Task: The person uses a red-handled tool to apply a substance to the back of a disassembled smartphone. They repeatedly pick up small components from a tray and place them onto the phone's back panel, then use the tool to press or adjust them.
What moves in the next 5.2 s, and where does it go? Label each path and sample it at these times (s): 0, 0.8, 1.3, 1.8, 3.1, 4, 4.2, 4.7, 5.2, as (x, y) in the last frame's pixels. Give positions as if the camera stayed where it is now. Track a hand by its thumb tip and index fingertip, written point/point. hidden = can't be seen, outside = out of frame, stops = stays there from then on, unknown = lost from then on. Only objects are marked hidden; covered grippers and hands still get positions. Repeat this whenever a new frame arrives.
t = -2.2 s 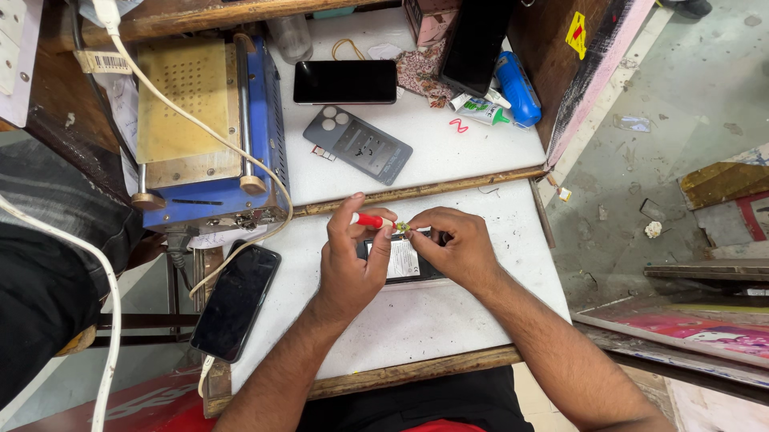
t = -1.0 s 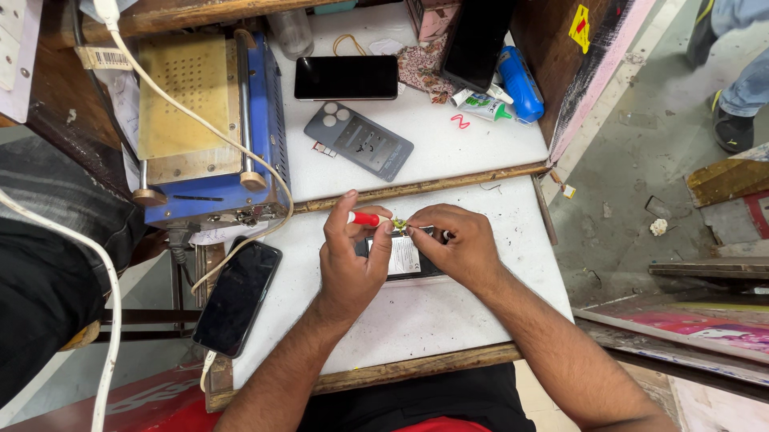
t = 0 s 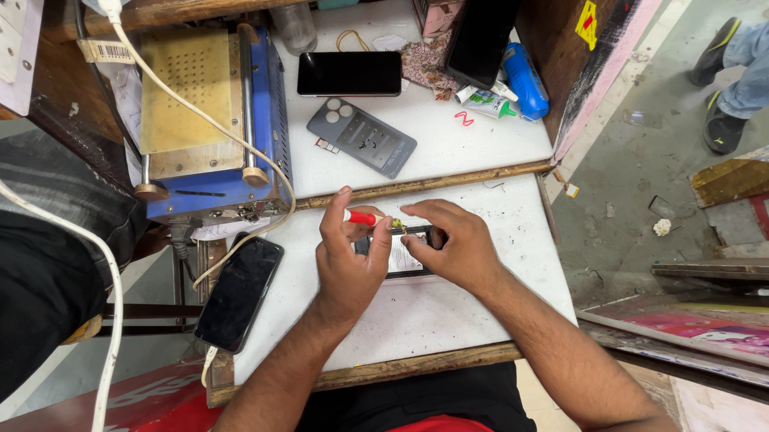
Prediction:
red-handled screwdriver: (373, 220) (334, 260) (357, 262) (360, 256) (370, 249) (357, 248) (338, 250) (361, 260) (347, 261)
left hand: (386, 222)/(346, 191) (348, 258)/(320, 237) (362, 266)/(364, 239) (361, 261)/(374, 233) (374, 254)/(372, 231) (367, 254)/(359, 228) (352, 252)/(315, 223) (376, 264)/(342, 235) (368, 259)/(333, 241)
right hand: (410, 239)/(407, 212) (423, 229)/(414, 212) (423, 228)/(414, 214) (427, 225)/(417, 213) (398, 136)/(397, 131) (405, 227)/(405, 222) (397, 246)/(397, 239) (392, 268)/(395, 260) (396, 271)/(394, 240)

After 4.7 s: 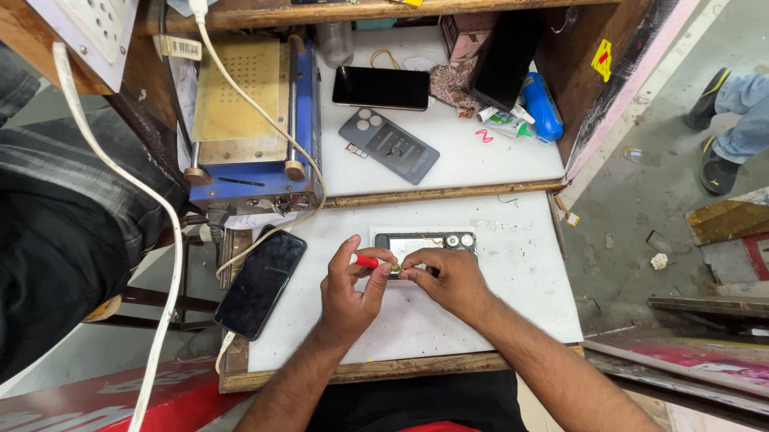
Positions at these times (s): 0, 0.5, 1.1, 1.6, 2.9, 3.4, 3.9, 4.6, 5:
red-handled screwdriver: (375, 263) (363, 263) (363, 264) (382, 265) (386, 246) (382, 249) (387, 255) (390, 271) (372, 256)
left hand: (388, 268)/(360, 237) (381, 263)/(352, 241) (378, 265)/(356, 240) (388, 272)/(381, 248) (393, 254)/(395, 221) (388, 255)/(391, 228) (393, 258)/(397, 236) (397, 270)/(395, 243) (384, 257)/(360, 225)
right hand: (402, 275)/(405, 268) (406, 278)/(406, 248) (472, 232)/(449, 231) (473, 232)/(451, 233) (416, 144)/(409, 138) (405, 153)/(408, 150) (431, 186)/(434, 178) (406, 276)/(406, 270) (406, 273)/(406, 266)

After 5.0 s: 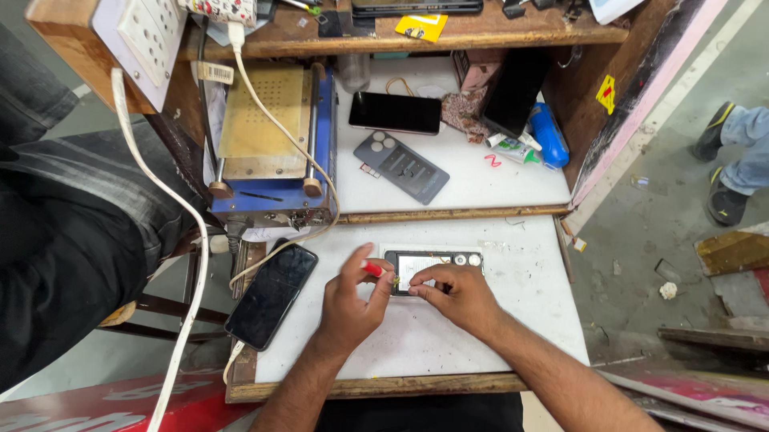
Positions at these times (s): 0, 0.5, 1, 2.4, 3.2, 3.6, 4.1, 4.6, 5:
red-handled screwdriver: (380, 272) (381, 280) (385, 288) (369, 288) (372, 288) (374, 289) (379, 291) (384, 293) (388, 295)
left hand: (392, 274)/(369, 242) (396, 286)/(365, 255) (403, 291)/(376, 269) (382, 290)/(365, 260) (386, 302)/(390, 286) (375, 294)/(381, 271) (394, 302)/(412, 280) (390, 301)/(405, 281) (392, 300)/(396, 275)
right hand: (412, 291)/(412, 284) (411, 296)/(412, 290) (411, 299)/(413, 291) (453, 273)/(432, 270) outside unknown

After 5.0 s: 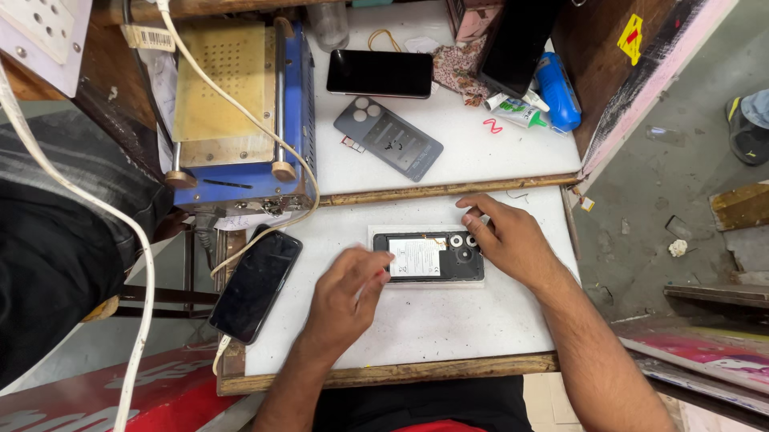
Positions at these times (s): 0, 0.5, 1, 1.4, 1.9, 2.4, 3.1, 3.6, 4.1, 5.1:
red-handled screwdriver: (383, 275) (375, 267) (367, 259) (361, 140) (360, 132) (390, 195) (407, 213) (413, 221) (412, 218) (429, 218)
left hand: (388, 279)/(391, 254) (392, 277)/(401, 256) (375, 269)/(363, 231) (371, 146)/(341, 99) (371, 139)/(336, 91) (400, 204)/(363, 157) (415, 225)/(389, 180) (428, 229)/(407, 194) (423, 227)/(414, 184) (438, 227)/(460, 202)
right hand: (466, 221)/(462, 205) (461, 224)/(462, 210) (482, 233)/(464, 214) (459, 249)/(442, 219) (451, 218)/(444, 206) (430, 237)/(432, 215) (440, 235)/(440, 228) (439, 246)/(444, 207) (477, 208)/(469, 188) (484, 201)/(471, 191)

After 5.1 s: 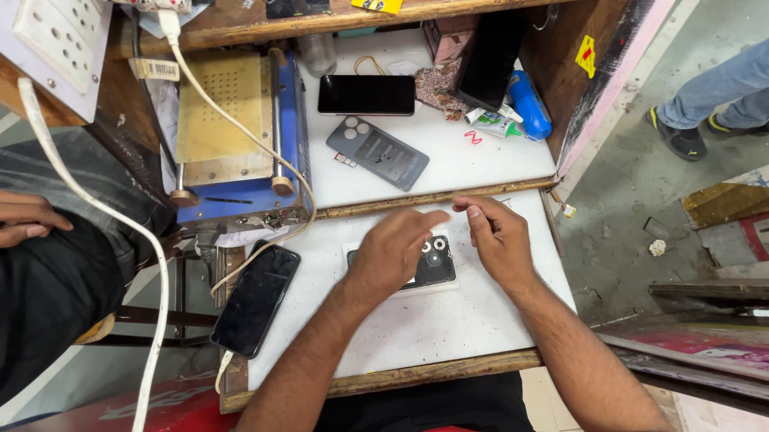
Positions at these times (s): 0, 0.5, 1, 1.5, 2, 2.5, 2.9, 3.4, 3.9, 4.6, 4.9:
red-handled screwdriver: (420, 228) (429, 228) (428, 219) (425, 222) (422, 224) (419, 226) (419, 223) (404, 214) (411, 230) (417, 240) (413, 237)
left hand: (430, 236)/(448, 210) (428, 234)/(448, 209) (425, 230)/(444, 197) (435, 228)/(457, 210) (430, 231)/(446, 205) (425, 231)/(434, 205) (419, 227)/(429, 201) (413, 218)/(404, 184) (417, 236)/(399, 200) (429, 243)/(406, 210) (430, 242)/(415, 207)
right hand: (470, 209)/(458, 201) (467, 211)/(453, 204) (465, 211)/(456, 203) (445, 184)/(442, 174) (407, 158)/(403, 156) (387, 141)/(386, 139) (392, 157)/(390, 136) (458, 229)/(465, 230) (442, 250)/(444, 240) (438, 257)/(441, 250) (448, 248)/(449, 219)

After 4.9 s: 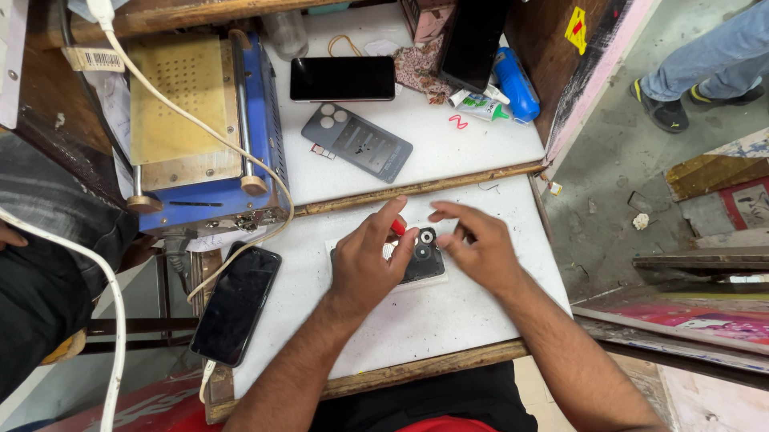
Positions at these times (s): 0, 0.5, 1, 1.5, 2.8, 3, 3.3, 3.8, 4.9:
red-handled screwdriver: (399, 229) (401, 229) hidden hidden hidden hidden (417, 231) (411, 229) (413, 239)
left hand: (417, 233)/(400, 197) (416, 235)/(408, 200) (426, 251)/(441, 214) (430, 245)/(456, 218) (438, 248)/(449, 216) (428, 239)/(451, 211) (418, 243)/(428, 202) (420, 237)/(403, 198) (426, 247)/(420, 206)
right hand: (436, 237)/(436, 207) (476, 210)/(457, 197) (482, 207)/(461, 196) (446, 193)/(441, 180) (458, 178)/(463, 179) (455, 221)/(452, 213) (442, 236)/(439, 224) (433, 247)/(433, 236) (461, 224)/(454, 199)

